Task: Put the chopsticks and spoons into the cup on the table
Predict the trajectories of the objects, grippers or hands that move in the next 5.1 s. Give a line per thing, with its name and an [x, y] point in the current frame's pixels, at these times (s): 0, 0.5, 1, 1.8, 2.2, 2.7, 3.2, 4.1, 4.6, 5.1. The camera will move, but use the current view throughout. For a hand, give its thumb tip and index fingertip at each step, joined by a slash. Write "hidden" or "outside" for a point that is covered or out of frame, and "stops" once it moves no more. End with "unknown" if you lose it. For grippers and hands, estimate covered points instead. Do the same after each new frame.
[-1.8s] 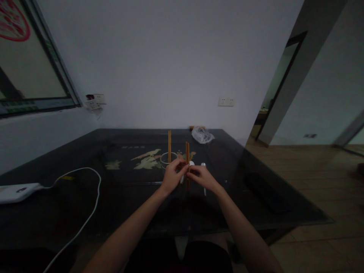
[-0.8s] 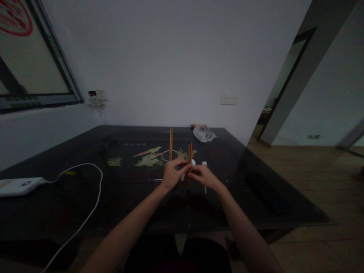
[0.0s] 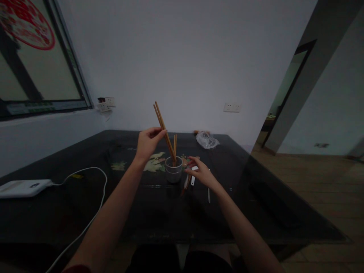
pair of wooden chopsticks: [165, 132] [169, 146] [171, 151] stops
left hand: [167, 132]/[166, 132] [170, 144]/[169, 146] [171, 150]/[171, 151] [172, 150]/[171, 151] [172, 152]/[172, 153] [170, 151]/[169, 149] [178, 171]/[182, 169] [190, 196]/[193, 183] [188, 193]/[191, 182] [184, 188]/[188, 187]
right hand: [185, 171]/[187, 160] [172, 179]/[175, 160] [171, 177]/[175, 160] [172, 176]/[176, 160] [172, 176]/[175, 160] [172, 177]/[175, 160] [179, 177]/[181, 159] [194, 173]/[193, 167] [196, 173]/[195, 168] [191, 169]/[192, 170]

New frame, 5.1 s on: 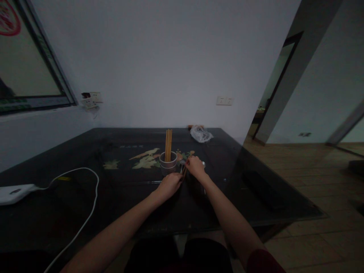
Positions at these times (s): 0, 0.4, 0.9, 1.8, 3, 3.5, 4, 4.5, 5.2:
pair of wooden chopsticks: [185, 168] [185, 168] [185, 168] [185, 168] [185, 167] [185, 166] [188, 158] [190, 147] [189, 154]
large metal spoon: [181, 170] [184, 169] [197, 170] [203, 183] stops
left hand: [180, 182]/[184, 181] [183, 177]/[186, 173] [193, 188]/[198, 185] [195, 198]/[201, 197] [184, 180]/[180, 179] [184, 179]/[181, 180] [187, 176]/[184, 175] [188, 173]/[186, 171] [188, 172]/[189, 173]
right hand: [186, 163]/[188, 164] [184, 164]/[185, 166] [197, 167]/[197, 172] [205, 180]/[206, 184] [187, 169]/[184, 171] [185, 170]/[186, 171] [188, 159]/[192, 152] [188, 156]/[187, 153] [187, 160]/[185, 159]

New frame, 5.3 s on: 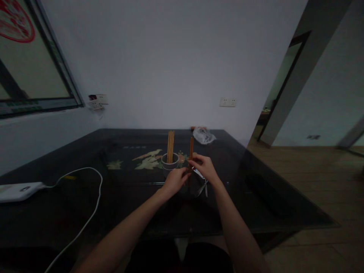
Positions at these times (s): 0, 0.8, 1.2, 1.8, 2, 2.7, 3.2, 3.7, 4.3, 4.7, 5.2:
pair of wooden chopsticks: [191, 155] [192, 155] [192, 155] [185, 136] [181, 144] [180, 148] stops
left hand: [190, 174]/[191, 175] [174, 169]/[167, 154] [175, 172]/[169, 158] [178, 174]/[172, 159] stops
right hand: [189, 162]/[188, 161] [189, 162]/[189, 160] [189, 160]/[190, 161] [183, 137]/[184, 139] [179, 143]/[180, 145] [179, 150]/[180, 152] [176, 148]/[178, 147] [177, 145]/[179, 145] [177, 146]/[179, 145] [175, 147]/[176, 147] [176, 150]/[176, 151]

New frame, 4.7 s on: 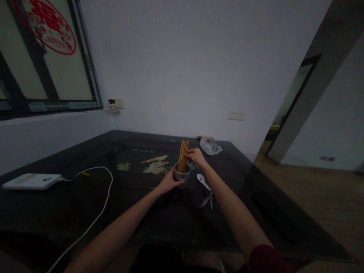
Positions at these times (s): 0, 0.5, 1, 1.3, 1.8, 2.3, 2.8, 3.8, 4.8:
large metal spoon: [209, 197] [209, 197] [209, 197] [209, 197] [209, 197] [209, 197] [209, 197] [210, 194] [210, 177]
left hand: [184, 182]/[180, 166] [183, 181]/[180, 166] [184, 182]/[180, 167] [184, 183]/[180, 166] [184, 184]/[178, 164] [171, 165]/[171, 158] [202, 205]/[203, 206] [210, 198]/[207, 198] [207, 181]/[206, 184]
right hand: [183, 155]/[184, 155] [184, 158]/[184, 159] [188, 157]/[188, 156] [205, 162]/[204, 163] [214, 173]/[213, 176] [215, 174]/[214, 178] [214, 176]/[213, 180] [216, 181]/[216, 183] [211, 177]/[209, 180]

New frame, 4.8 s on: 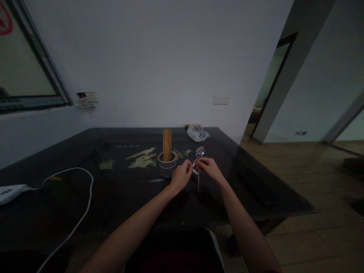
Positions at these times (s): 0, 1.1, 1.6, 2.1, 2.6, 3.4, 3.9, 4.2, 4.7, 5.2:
large metal spoon: [195, 162] [189, 163] [190, 162] [158, 143] [160, 152] [163, 156] stops
left hand: [193, 166]/[193, 169] [192, 163]/[192, 163] [191, 162]/[192, 162] [157, 140]/[157, 140] [160, 149]/[160, 151] [163, 154]/[162, 156] [162, 153]/[162, 155] [161, 151]/[162, 153] [165, 154]/[164, 156] [162, 153]/[162, 152]
right hand: [196, 162]/[195, 165] [191, 166]/[191, 167] [191, 165]/[191, 166] [186, 156]/[186, 155] [166, 171]/[173, 152] stops

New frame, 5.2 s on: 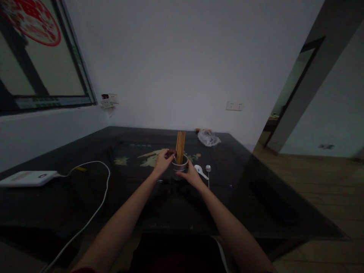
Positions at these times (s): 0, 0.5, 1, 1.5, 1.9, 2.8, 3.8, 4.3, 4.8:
slim metal spoon: [208, 178] [208, 178] [208, 178] [208, 178] [208, 178] [208, 178] [209, 179] [214, 169] [201, 146]
left hand: [174, 154]/[174, 154] [173, 154]/[173, 153] [171, 153]/[172, 152] [173, 154]/[172, 151] [165, 147]/[164, 144] [169, 164]/[170, 159] [180, 176]/[179, 163] stops
right hand: [176, 173]/[183, 156] [177, 174]/[183, 156] [177, 174]/[183, 156] [177, 174]/[183, 157] [177, 174]/[183, 156] [204, 161]/[203, 158] [208, 174]/[210, 171] [215, 162]/[215, 165] [210, 139]/[211, 143]

